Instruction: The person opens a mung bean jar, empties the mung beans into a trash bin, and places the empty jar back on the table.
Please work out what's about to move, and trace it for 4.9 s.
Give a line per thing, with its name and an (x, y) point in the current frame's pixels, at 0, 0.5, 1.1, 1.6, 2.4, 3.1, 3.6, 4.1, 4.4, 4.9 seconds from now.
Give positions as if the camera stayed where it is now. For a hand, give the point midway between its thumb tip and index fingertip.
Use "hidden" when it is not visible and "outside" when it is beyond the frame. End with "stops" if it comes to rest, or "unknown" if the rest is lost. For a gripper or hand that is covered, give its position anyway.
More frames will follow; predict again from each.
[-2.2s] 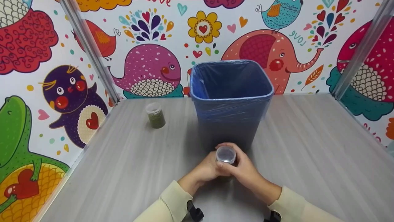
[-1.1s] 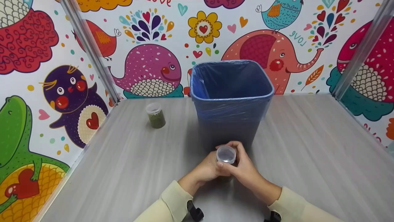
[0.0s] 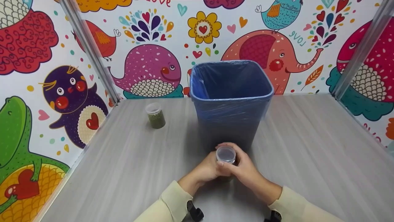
clear plastic jar lid: (226, 154) (228, 151) (231, 147) (234, 144) (246, 147) (273, 149) (296, 138) (302, 138) stops
right hand: (218, 156) (220, 151) (228, 149) (231, 147) (242, 151) (271, 152) (292, 141) (299, 142) stops

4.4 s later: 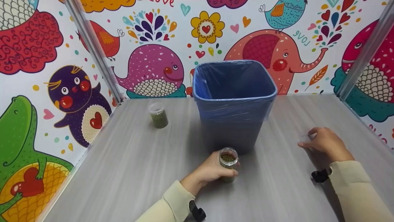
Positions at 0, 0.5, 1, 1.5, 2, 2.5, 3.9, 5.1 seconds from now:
clear jar of mung beans: (228, 166) (228, 166) (227, 166) (228, 166) (228, 166) (228, 166) (226, 165) (179, 130)
left hand: (237, 171) (238, 171) (238, 171) (237, 171) (237, 171) (237, 171) (235, 169) (189, 127)
right hand: (303, 143) (303, 141) (303, 139) (310, 108) (306, 95) (285, 102) (258, 105) (263, 109)

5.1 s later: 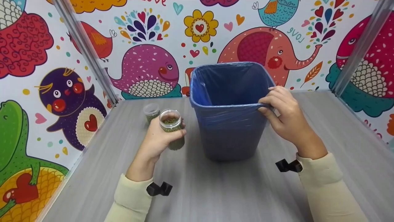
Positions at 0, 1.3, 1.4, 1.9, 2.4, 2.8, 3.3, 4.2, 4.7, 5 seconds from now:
clear jar of mung beans: (173, 131) (170, 89) (171, 85) (181, 69) (188, 68) (189, 69) stops
left hand: (184, 128) (180, 84) (183, 81) (191, 70) (197, 70) (202, 71) stops

